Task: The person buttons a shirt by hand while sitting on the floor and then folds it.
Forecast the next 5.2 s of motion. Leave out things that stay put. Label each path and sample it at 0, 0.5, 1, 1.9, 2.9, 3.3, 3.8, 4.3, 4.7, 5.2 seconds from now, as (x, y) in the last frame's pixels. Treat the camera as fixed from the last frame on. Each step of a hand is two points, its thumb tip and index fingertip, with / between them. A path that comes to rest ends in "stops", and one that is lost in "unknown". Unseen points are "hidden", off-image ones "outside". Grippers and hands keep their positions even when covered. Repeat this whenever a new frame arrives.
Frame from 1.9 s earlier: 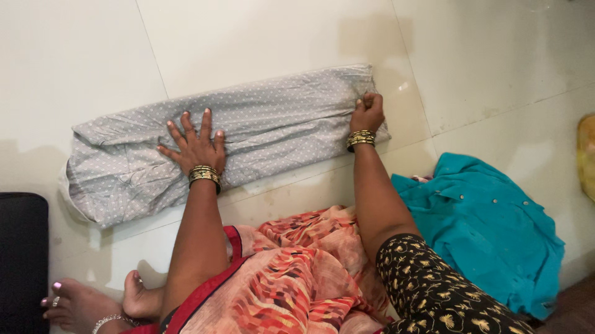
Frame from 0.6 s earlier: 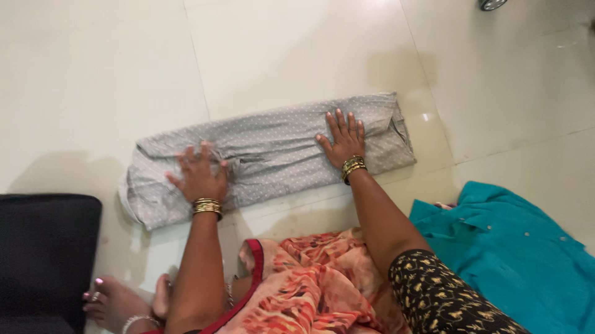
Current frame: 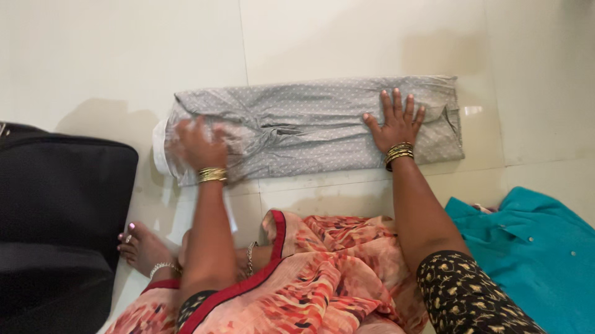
grey polka-dot shirt: (311, 128) (311, 128) (311, 128) (311, 128) (259, 136) (262, 134) (264, 135) (278, 123) (294, 120) (300, 132)
left hand: (225, 129)/(208, 120) (230, 115)/(209, 94) (242, 145)/(223, 123) (313, 135)/(302, 112) (297, 139)/(290, 121) (294, 139)/(290, 126) (312, 155)/(296, 120) (301, 106)/(279, 100) (235, 157)/(233, 144) (246, 174)/(258, 157)
right hand: (365, 117)/(385, 93) (367, 121)/(386, 96) (364, 118)/(385, 93) (401, 111)/(429, 96) (350, 118)/(355, 107) (301, 156)/(317, 120) (300, 170)/(313, 119) (328, 135)/(336, 112) (323, 147)/(323, 123) (334, 185)/(310, 174)

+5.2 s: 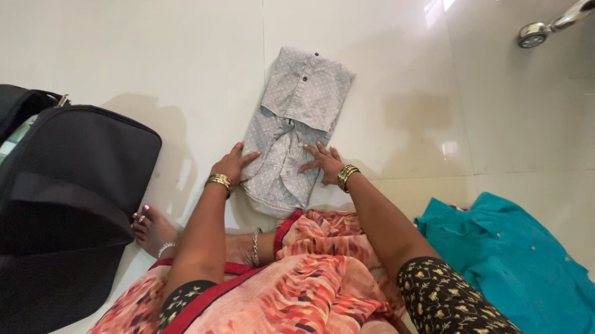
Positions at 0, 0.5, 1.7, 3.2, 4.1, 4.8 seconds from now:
grey polka-dot shirt: (296, 130) (288, 143) (299, 146) (313, 129) (276, 152) (278, 136)
left hand: (241, 168)/(254, 152) (248, 151)/(248, 163) (270, 139)/(258, 134) (331, 154)/(310, 109) (158, 171)/(179, 157) (288, 158)/(269, 132)
right hand: (324, 185)/(302, 172) (325, 143)/(323, 144) (322, 146)/(329, 138) (345, 131)/(347, 129) (286, 159)/(284, 132) (303, 136)/(307, 120)

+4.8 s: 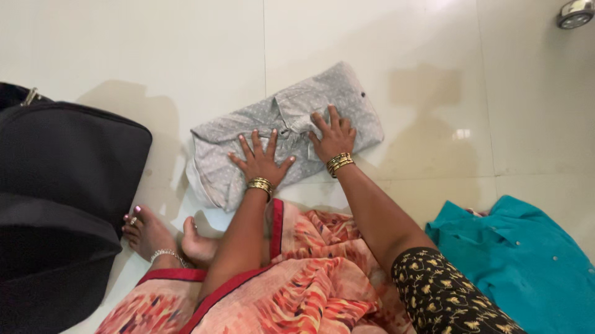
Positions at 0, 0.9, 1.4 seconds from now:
grey polka-dot shirt: (284, 135) (315, 124) (315, 124)
left hand: (295, 158)/(274, 130) (265, 154)/(255, 133) (284, 234)/(262, 229)
right hand: (311, 134)/(315, 115) (367, 144)/(374, 123) (383, 194)/(399, 157)

